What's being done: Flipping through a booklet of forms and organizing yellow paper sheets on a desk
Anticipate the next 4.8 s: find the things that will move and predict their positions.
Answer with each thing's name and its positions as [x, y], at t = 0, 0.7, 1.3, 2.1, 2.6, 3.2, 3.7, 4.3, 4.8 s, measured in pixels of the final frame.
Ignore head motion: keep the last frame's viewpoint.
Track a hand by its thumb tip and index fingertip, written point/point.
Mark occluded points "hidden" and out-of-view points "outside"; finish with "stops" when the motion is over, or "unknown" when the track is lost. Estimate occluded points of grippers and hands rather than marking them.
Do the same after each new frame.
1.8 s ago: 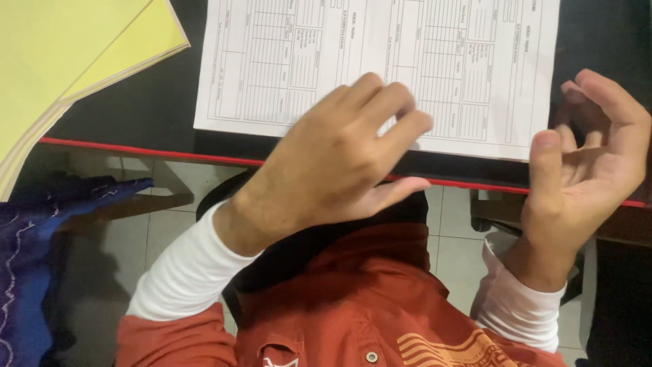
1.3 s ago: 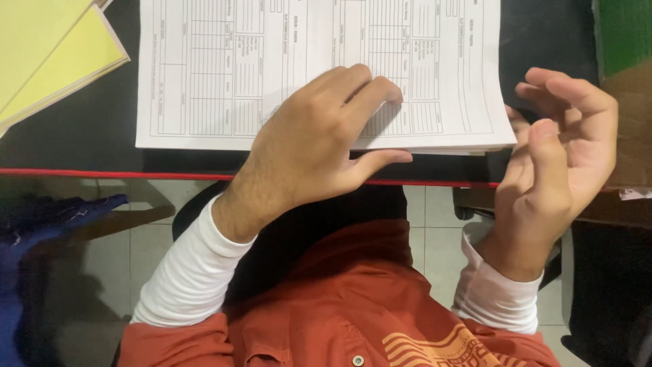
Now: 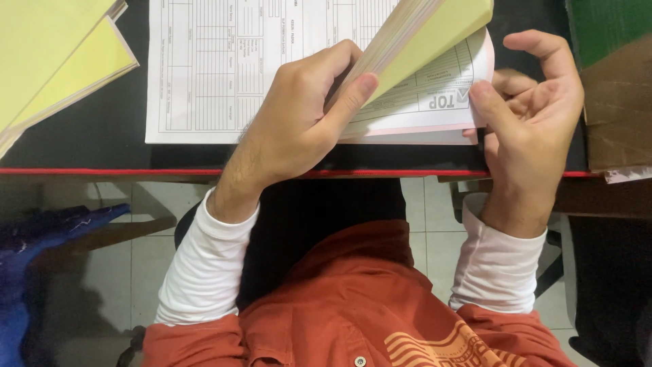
left hand: [372, 77]/[350, 99] [368, 67]/[350, 90] [408, 143]/[401, 73] [382, 87]/[388, 91] [406, 149]/[400, 94] [367, 77]/[346, 31] [348, 49]/[314, 1] [390, 108]/[393, 95] [371, 80]/[351, 55]
right hand: [474, 83]/[509, 44] [526, 73]/[552, 61] [506, 93]/[517, 29] [518, 51]/[513, 8] [501, 86]/[505, 25] [487, 81]/[520, 23] [473, 72]/[502, 33] [486, 86]/[516, 32] [479, 76]/[511, 34]

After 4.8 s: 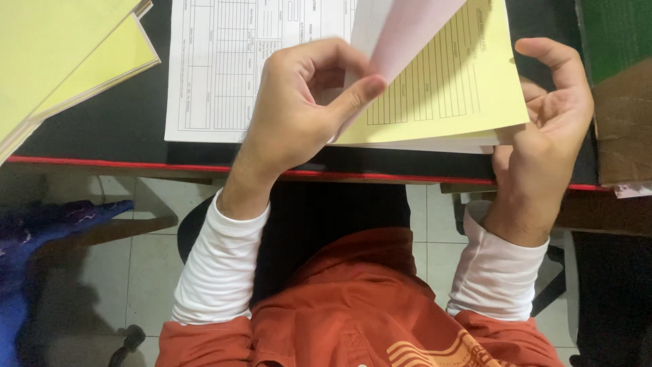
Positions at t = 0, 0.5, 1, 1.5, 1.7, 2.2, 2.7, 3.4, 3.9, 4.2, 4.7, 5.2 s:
left hand: [384, 87]/[366, 62] [410, 125]/[415, 94] [402, 113]/[404, 98] [395, 92]/[388, 80] [378, 88]/[409, 62] [397, 101]/[400, 100] [419, 132]/[413, 82] [390, 82]/[390, 54] [398, 85]/[384, 103] [399, 94]/[377, 102] [396, 91]/[404, 30] [394, 88]/[418, 44]
right hand: [489, 88]/[521, 49] [490, 86]/[518, 53] [489, 85]/[519, 51] [490, 84]/[510, 69] [489, 86]/[518, 65] [548, 78]/[509, 103] [492, 83]/[491, 113] [486, 78]/[487, 110] [499, 91]/[488, 111] [494, 81]/[484, 103] [492, 81]/[485, 100] [492, 81]/[481, 93]

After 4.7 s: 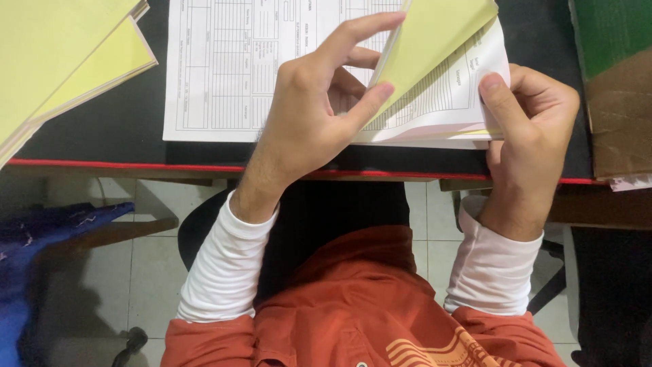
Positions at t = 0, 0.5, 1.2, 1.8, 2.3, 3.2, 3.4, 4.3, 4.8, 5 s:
left hand: [390, 87]/[396, 26] [389, 84]/[411, 40] [407, 106]/[388, 97] [373, 91]/[416, 34] [368, 88]/[403, 24] [416, 131]/[408, 75] [413, 125]/[408, 76] [414, 128]/[405, 57] [371, 81]/[411, 32] [414, 119]/[414, 61]
right hand: [485, 76]/[479, 95] [486, 76]/[476, 89] [487, 75]/[475, 89] [497, 82]/[502, 116] [478, 97]/[498, 42] [479, 89]/[527, 34] [485, 81]/[519, 39] [495, 81]/[481, 94] [473, 103]/[515, 35] [471, 100]/[527, 37]

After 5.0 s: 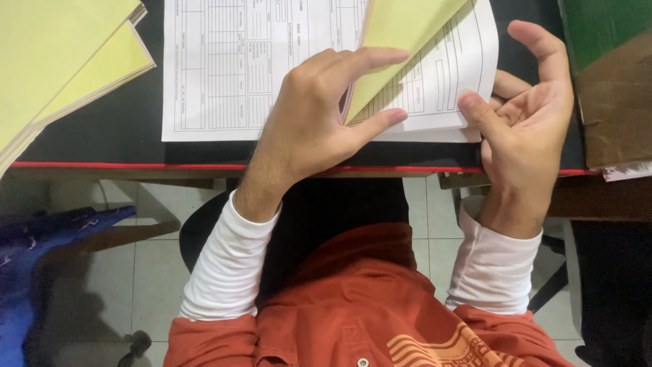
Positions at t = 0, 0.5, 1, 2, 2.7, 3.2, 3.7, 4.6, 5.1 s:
left hand: [404, 113]/[402, 56] [387, 104]/[398, 53] [375, 79]/[377, 70] [407, 123]/[402, 79] [394, 96]/[384, 78] [392, 105]/[410, 68] [392, 105]/[401, 58] [396, 119]/[400, 64] [405, 114]/[408, 80]
right hand: [460, 93]/[513, 30] [475, 77]/[493, 43] [481, 97]/[481, 59] [477, 69]/[473, 65] [492, 73]/[495, 119] [479, 67]/[485, 104] [477, 90]/[476, 62] [457, 74]/[492, 42] [471, 86]/[506, 46]

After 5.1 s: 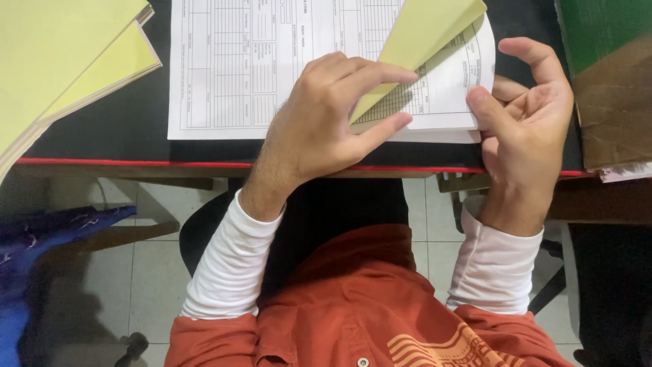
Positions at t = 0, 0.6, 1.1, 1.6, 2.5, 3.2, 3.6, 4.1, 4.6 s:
left hand: [406, 114]/[410, 81] [386, 80]/[382, 76] [388, 78]/[356, 91] [380, 85]/[400, 71] [403, 111]/[401, 74] [404, 117]/[399, 72] [381, 105]/[385, 83] [388, 86]/[379, 86] [394, 90]/[367, 100]
right hand: [471, 87]/[504, 49] [485, 92]/[498, 42] [469, 81]/[502, 44] [479, 75]/[471, 79] [492, 65]/[483, 113] [484, 68]/[485, 92] [507, 62]/[490, 81] [494, 79]/[485, 90] [482, 90]/[474, 87]

